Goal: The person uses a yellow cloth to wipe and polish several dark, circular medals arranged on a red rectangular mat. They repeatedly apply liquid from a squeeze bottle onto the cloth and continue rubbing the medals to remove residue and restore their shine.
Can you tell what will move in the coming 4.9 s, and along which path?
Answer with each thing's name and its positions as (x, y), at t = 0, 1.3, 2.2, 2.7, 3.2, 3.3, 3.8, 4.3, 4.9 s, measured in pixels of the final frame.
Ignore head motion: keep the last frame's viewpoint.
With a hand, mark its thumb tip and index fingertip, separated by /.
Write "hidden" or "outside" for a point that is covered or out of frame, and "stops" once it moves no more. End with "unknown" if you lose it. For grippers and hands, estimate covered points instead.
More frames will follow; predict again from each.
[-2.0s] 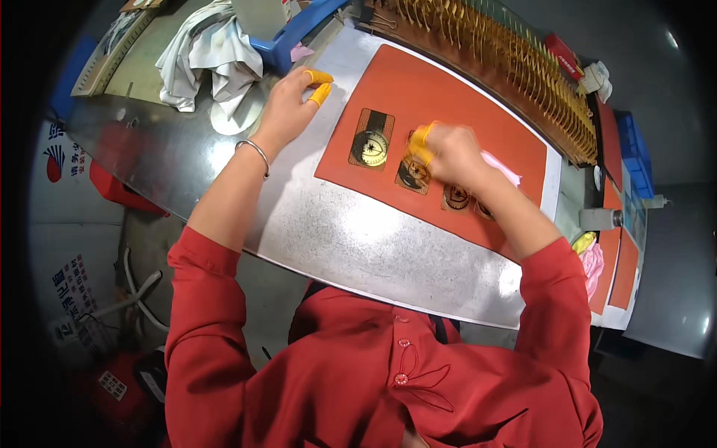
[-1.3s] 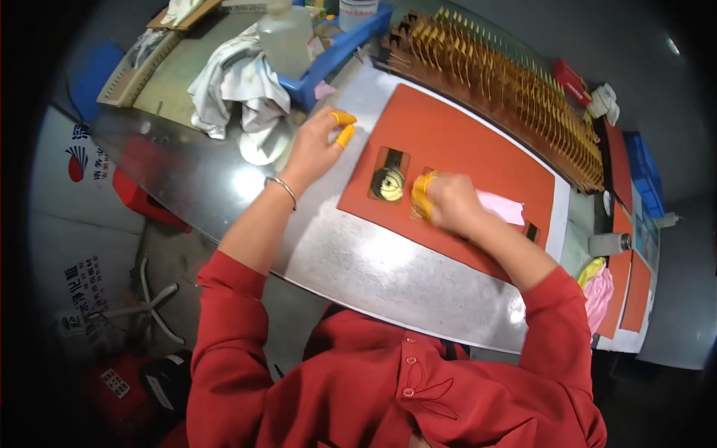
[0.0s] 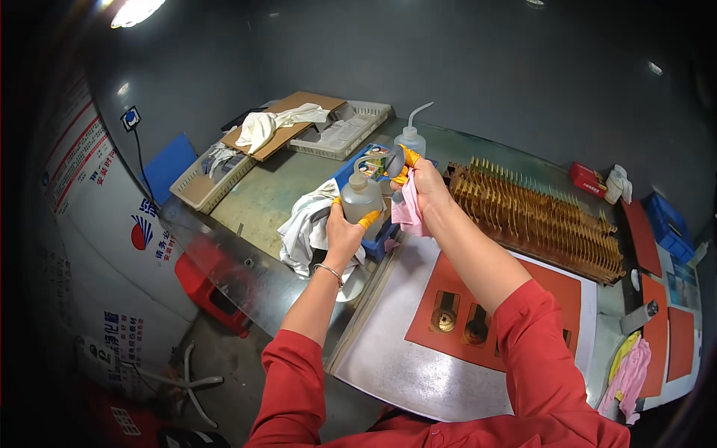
pink cloth with wiping pad: (409, 204) (552, 372) (549, 338) (556, 329) (560, 350) (556, 344) (561, 341) (563, 349) (566, 342)
left hand: (377, 213)/(351, 199) (407, 259)/(395, 237) (411, 267)/(407, 249) (413, 268)/(411, 249) (414, 266)/(412, 248) (416, 268)/(415, 250) (417, 269)/(415, 250) (414, 268)/(412, 251) (412, 269)/(409, 252)
right hand: (403, 148)/(393, 149) (498, 348)/(501, 344) (500, 331)/(503, 329) (506, 323)/(506, 320) (500, 346)/(503, 343) (502, 344)/(503, 342) (507, 339)/(509, 336) (510, 346)/(511, 343) (513, 342)/(514, 339)

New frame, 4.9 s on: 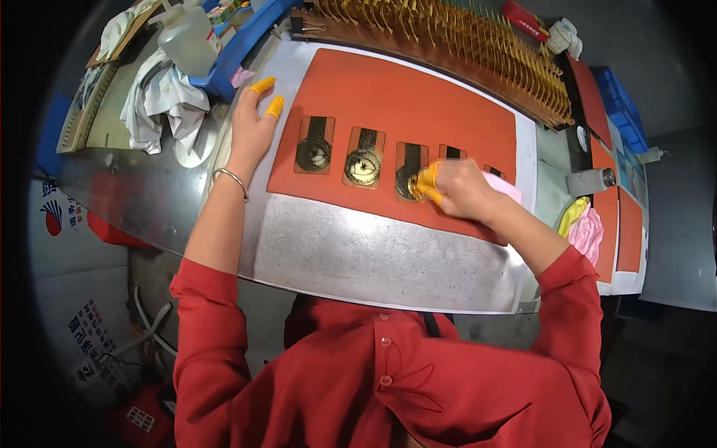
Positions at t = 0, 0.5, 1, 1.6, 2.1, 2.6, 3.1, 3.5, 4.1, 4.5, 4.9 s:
pink cloth with wiping pad: (500, 187) (498, 191) (492, 165) (495, 171) (499, 169) (495, 158) (498, 174) (501, 177) (496, 191) (485, 168) (478, 210)
left hand: (275, 100)/(270, 81) (277, 101)/(272, 83) (280, 100)/(274, 82) (279, 102)/(274, 83) (279, 101)/(275, 82) (280, 100)/(276, 82) (278, 102)/(275, 83) (278, 102)/(274, 83) (277, 101)/(273, 83) (273, 100)/(269, 82) (308, 116)/(294, 78)
right hand: (425, 182)/(427, 178) (422, 190)/(428, 188) (416, 142)/(423, 143) (414, 161)/(419, 158) (420, 147)/(422, 144) (412, 143)/(417, 142) (421, 166)/(427, 166) (421, 163)/(424, 161) (411, 191)/(420, 190) (399, 170)/(404, 168) (405, 240)/(405, 236)

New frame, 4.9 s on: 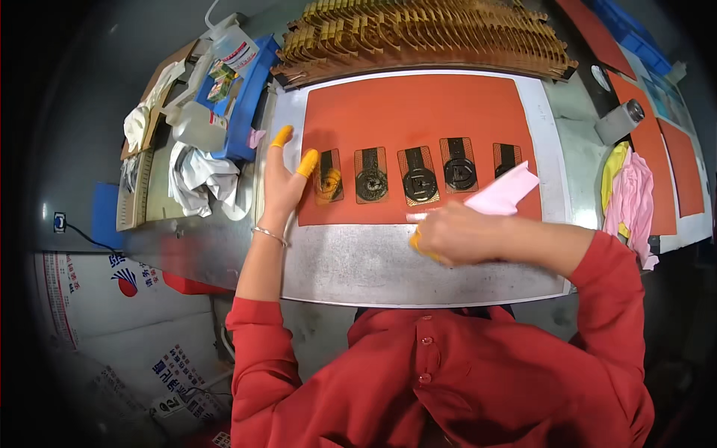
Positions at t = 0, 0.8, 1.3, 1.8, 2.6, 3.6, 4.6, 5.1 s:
pink cloth with wiping pad: (500, 193) (542, 237) (535, 182) (490, 149) (269, 80) (221, 97) (536, 175) (532, 190)
left hand: (317, 155)/(294, 127) (387, 201)/(391, 133) (362, 192)/(364, 145) (270, 171)/(259, 155) (218, 126)/(184, 130) (223, 118)/(202, 121) (241, 159)/(221, 150) (258, 156)/(238, 145)
right hand: (433, 241)/(433, 238) (526, 199)/(524, 202) (445, 180)/(447, 175) (412, 170)/(419, 166) (229, 44)/(222, 53) (194, 57)/(187, 67) (455, 152)/(462, 149) (455, 167)/(463, 167)

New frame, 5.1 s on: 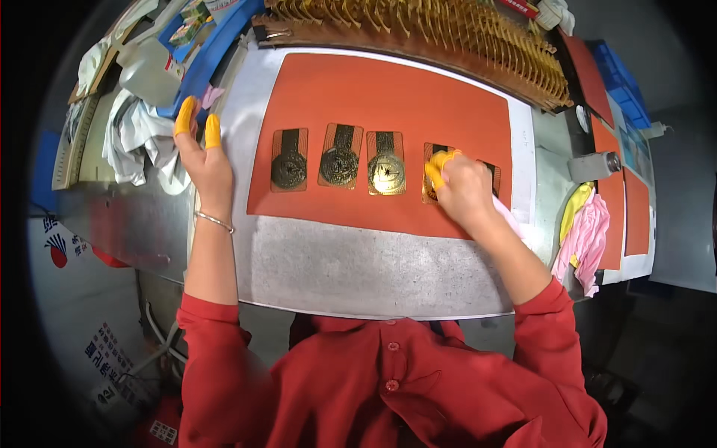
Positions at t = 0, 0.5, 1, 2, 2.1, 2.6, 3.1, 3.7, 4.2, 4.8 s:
pink cloth with wiping pad: (504, 214) (504, 225) (512, 218) (505, 215) (506, 203) (509, 195) (509, 206) (517, 214) (516, 212) (520, 197)
left hand: (212, 118)/(192, 102) (211, 115)/(195, 98) (201, 119)/(185, 107) (200, 114)/(183, 102) (200, 114)/(183, 102) (196, 118)/(180, 105) stops
right hand: (430, 174)/(437, 175) (427, 176)/(432, 173) (431, 184)/(438, 185) (437, 179)/(445, 183) (438, 176)/(446, 180) (436, 162)/(441, 162) (436, 186)/(439, 184) (442, 195)/(445, 192) (443, 186)/(445, 184) (444, 175)/(447, 171)

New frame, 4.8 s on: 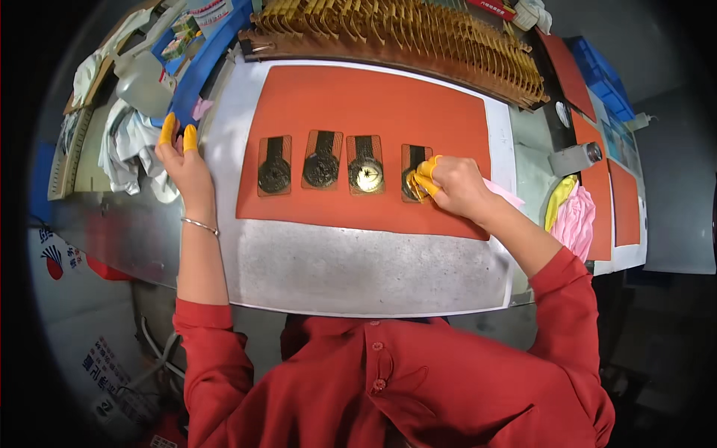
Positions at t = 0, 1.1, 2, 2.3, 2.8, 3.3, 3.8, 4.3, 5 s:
pink cloth with wiping pad: (501, 193) (502, 194) (489, 176) hidden hidden hidden (500, 214) (508, 209) (506, 204)
right hand: (425, 176)/(427, 172) (434, 179)/(436, 175) (423, 144)/(427, 141) (424, 145)/(425, 139) (424, 142)/(428, 140) (431, 151)/(429, 148) (426, 218)/(429, 214) (435, 186)/(438, 183) (433, 184)/(437, 182)

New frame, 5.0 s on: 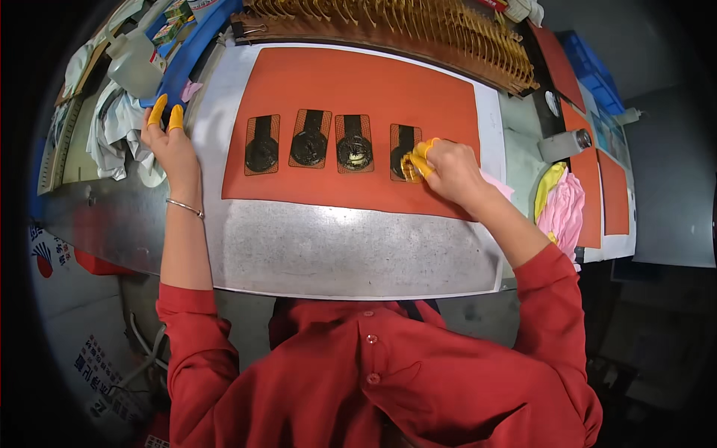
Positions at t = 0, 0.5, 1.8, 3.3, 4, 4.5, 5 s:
pink cloth with wiping pad: (495, 185) (491, 190) hidden (471, 159) (475, 196) (333, 59) (208, 27)
left hand: (173, 112)/(165, 97) (172, 119)/(163, 103) (173, 112)/(164, 101) (170, 120)/(164, 103) (161, 122)/(148, 113) (148, 86)/(119, 90) (169, 62)/(137, 64)
right hand: (421, 165)/(425, 163) (410, 185)/(416, 183) (417, 165)/(419, 159) (398, 153)/(399, 149) (396, 202)/(400, 197) outside outside

